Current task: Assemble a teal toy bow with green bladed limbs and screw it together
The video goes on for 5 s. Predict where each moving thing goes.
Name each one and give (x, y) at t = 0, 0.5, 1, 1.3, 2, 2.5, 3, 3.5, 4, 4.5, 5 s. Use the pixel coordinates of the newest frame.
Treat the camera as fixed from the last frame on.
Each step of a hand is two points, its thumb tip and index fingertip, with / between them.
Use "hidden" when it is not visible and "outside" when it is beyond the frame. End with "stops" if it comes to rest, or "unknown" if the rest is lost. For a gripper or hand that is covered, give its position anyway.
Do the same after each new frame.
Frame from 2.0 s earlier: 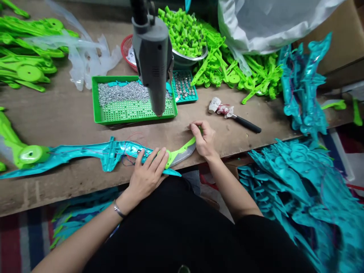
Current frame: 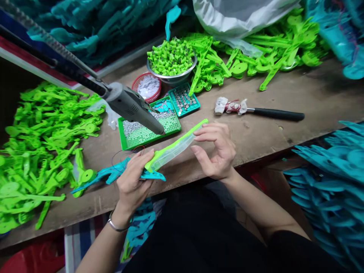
teal toy bow body with green limbs: (115, 171) (132, 168) (133, 166) (135, 167) (135, 169) (139, 171) (138, 170) (137, 170) (138, 171) (135, 171) (135, 170)
green limb cover with round hub: (175, 144) (178, 149) (177, 148) (168, 151) (164, 157) (166, 158) (165, 159) (165, 158) (168, 158) (157, 161) (160, 161)
small thin screwdriver: hidden hidden hidden hidden (141, 150) (144, 153) (139, 186) (160, 178) (165, 176) stops
left hand: (155, 169)/(155, 154) (165, 168)/(170, 154) (165, 168)/(172, 153) (167, 172)/(174, 150) (136, 153)/(139, 149) (134, 155)/(139, 155) (131, 194)/(140, 181) (157, 186)/(162, 175) (164, 179)/(168, 182) (165, 174)/(166, 177) (165, 173)/(167, 171)
right hand: (194, 147)/(196, 143) (199, 133)/(196, 131) (210, 104)/(208, 104) (204, 104)/(204, 104) (174, 150)/(172, 151) (173, 150)/(174, 151) (173, 149)/(174, 151) (173, 149)/(173, 151) (173, 151)/(175, 152) (168, 167)/(168, 158) (172, 169)/(172, 159)

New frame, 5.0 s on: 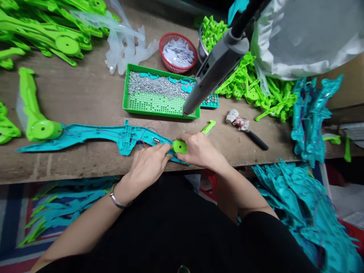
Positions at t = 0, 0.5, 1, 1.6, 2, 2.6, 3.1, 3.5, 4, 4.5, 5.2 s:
green limb cover with round hub: (192, 141) (191, 141) (190, 139) (239, 124) (226, 134) (233, 123) stops
small thin screwdriver: (170, 154) (171, 153) (172, 152) (172, 152) (162, 151) (194, 160) (201, 156) (205, 145) (205, 147) (206, 116) (206, 118)
left hand: (169, 154)/(168, 152) (171, 151)/(167, 158) (171, 150)/(167, 157) (172, 150)/(166, 159) (162, 152)/(159, 155) (190, 166)/(193, 163) (178, 150)/(178, 149) (177, 146)/(175, 145) (176, 145)/(173, 147) (177, 145)/(176, 146) (179, 140)/(179, 139)
right hand: (178, 152)/(178, 142) (178, 156)/(178, 143) (179, 151)/(181, 146) (225, 138)/(230, 121) (210, 154)/(205, 142) (212, 157)/(209, 139) (210, 149)/(202, 150) (209, 141)/(206, 141) (213, 140)/(210, 141) (214, 117)/(208, 118) (195, 138)/(188, 141)

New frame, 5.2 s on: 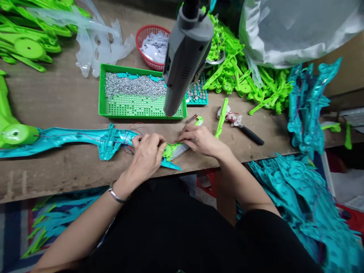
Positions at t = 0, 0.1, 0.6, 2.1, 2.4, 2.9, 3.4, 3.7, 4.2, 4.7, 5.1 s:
left hand: (164, 144)/(165, 143) (169, 146)/(169, 142) (169, 147)/(170, 150) (174, 146)/(174, 149) (170, 146)/(173, 146) (150, 148)/(152, 146) (155, 145)/(155, 148) (160, 147)/(161, 147) (160, 145)/(158, 150) (160, 146)/(158, 151) (152, 145)/(151, 151)
right hand: (182, 139)/(176, 143) (182, 140)/(176, 144) (182, 141)/(179, 144) (185, 140)/(180, 143) (182, 140)/(180, 143) (181, 141)/(179, 143) (181, 140)/(179, 143) (181, 140)/(179, 143) (179, 140)/(179, 143) (175, 143)/(170, 144) (175, 146)/(166, 149)

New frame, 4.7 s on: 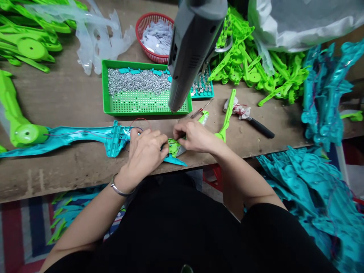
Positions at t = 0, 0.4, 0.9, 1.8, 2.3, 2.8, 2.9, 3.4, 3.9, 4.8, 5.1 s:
left hand: (166, 142)/(164, 147) (158, 142)/(157, 148) (157, 143)/(156, 150) (157, 143)/(156, 149) (149, 140)/(148, 145) (149, 139)/(149, 140) (149, 139)/(149, 139) (152, 139)/(152, 139) (151, 139)/(152, 140) (157, 157)/(166, 151) (167, 159)/(173, 152)
right hand: (181, 139)/(176, 140) (181, 142)/(172, 145) (181, 141)/(170, 145) (171, 150)/(168, 151) (165, 152)/(159, 146) (165, 151)/(159, 146) (165, 152)/(160, 146) (166, 152)/(158, 145) (166, 152)/(158, 145) (193, 142)/(182, 128) (189, 146)/(176, 134)

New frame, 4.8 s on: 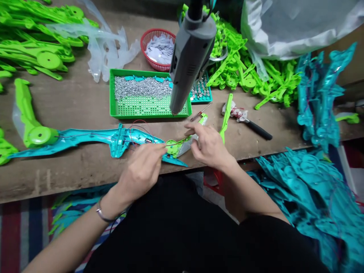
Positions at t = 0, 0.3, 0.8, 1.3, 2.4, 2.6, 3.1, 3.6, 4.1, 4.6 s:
green limb cover with round hub: (225, 121) (225, 121) (225, 124) (230, 125) (188, 138) (189, 138) (189, 138) (189, 138) (189, 137) (187, 139)
left hand: (160, 156)/(168, 150) (168, 159)/(174, 153) (170, 161)/(174, 152) (170, 161)/(174, 152) (177, 162)/(166, 141) (180, 163)/(170, 140) (180, 159)/(168, 137) (178, 156)/(173, 137) (180, 158)/(173, 137) (182, 157)/(170, 137)
right hand: (193, 142)/(183, 129) (189, 147)/(177, 135) (225, 119)/(228, 112) (227, 118)/(231, 113) (191, 129)/(201, 127) (192, 129)/(202, 128) (191, 132)/(203, 132) (208, 112)/(215, 116) (204, 112)/(206, 113) (200, 116)/(203, 115)

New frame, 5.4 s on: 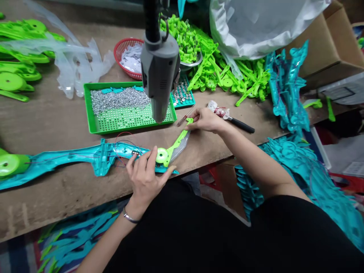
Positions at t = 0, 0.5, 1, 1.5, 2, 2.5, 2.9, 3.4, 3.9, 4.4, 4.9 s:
teal toy bow body with green limbs: (102, 157) (102, 158) (102, 158) (102, 158) (102, 158) (103, 157) (105, 158) (108, 159) (107, 165) (107, 165) (110, 160)
green limb cover with round hub: (174, 146) (174, 146) (175, 146) (174, 147) (174, 147) (175, 147) (176, 149) (181, 149) (177, 151) (176, 147) (178, 141)
left hand: (171, 165)/(157, 147) (162, 162)/(160, 148) (166, 163)/(163, 150) (165, 164)/(163, 149) (174, 179)/(162, 149) (165, 169)/(161, 150) (166, 171)/(163, 154) (169, 173)/(168, 157) (167, 174)/(170, 163) (166, 170)/(175, 163) (167, 161)/(173, 150)
right hand: (184, 129)/(189, 123) (184, 131)/(190, 123) (183, 131)/(194, 125) (182, 132)/(183, 127) (174, 162)/(163, 157) (165, 165)/(163, 153) (166, 170)/(164, 157) (170, 176)/(168, 162) (171, 180)/(165, 166) (172, 169)/(166, 155) (176, 147)/(170, 143)

